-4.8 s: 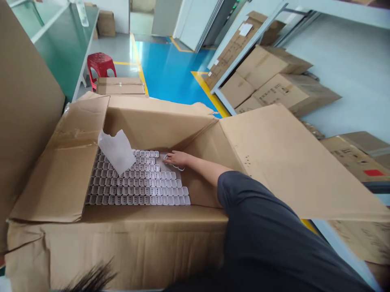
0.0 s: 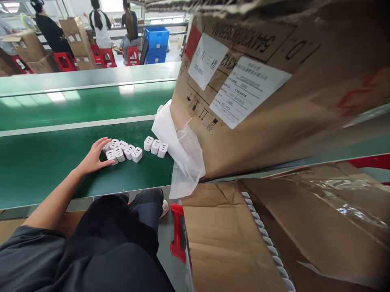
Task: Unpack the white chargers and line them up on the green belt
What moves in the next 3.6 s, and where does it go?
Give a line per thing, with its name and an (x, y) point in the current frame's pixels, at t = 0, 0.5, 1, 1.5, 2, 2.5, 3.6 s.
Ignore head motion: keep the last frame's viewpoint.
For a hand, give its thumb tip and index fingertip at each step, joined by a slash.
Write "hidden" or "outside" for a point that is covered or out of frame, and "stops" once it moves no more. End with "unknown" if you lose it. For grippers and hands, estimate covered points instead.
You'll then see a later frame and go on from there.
bunch of four white chargers: (118, 147) (118, 147) (119, 144) (123, 144) (119, 139) (118, 137) (99, 121)
left hand: (114, 160)/(111, 140) (105, 153)/(111, 135) (110, 150)/(120, 136) (118, 147)/(125, 139) (117, 139)/(121, 132) (118, 143)/(123, 131) (93, 110)/(113, 122)

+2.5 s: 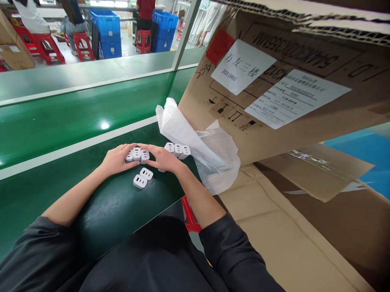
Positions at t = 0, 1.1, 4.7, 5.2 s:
bunch of four white chargers: (138, 155) (117, 144) hidden hidden
left hand: (139, 161)/(136, 145) (111, 133)/(128, 139) unknown
right hand: (146, 161)/(136, 144) (135, 150)/(129, 127) unknown

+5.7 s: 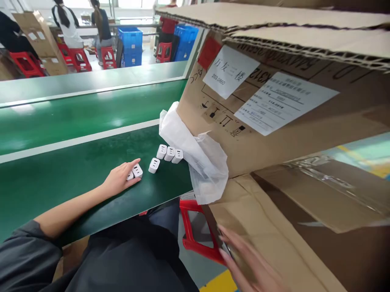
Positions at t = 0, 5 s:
left hand: (139, 177)/(139, 159) (183, 160)/(181, 147)

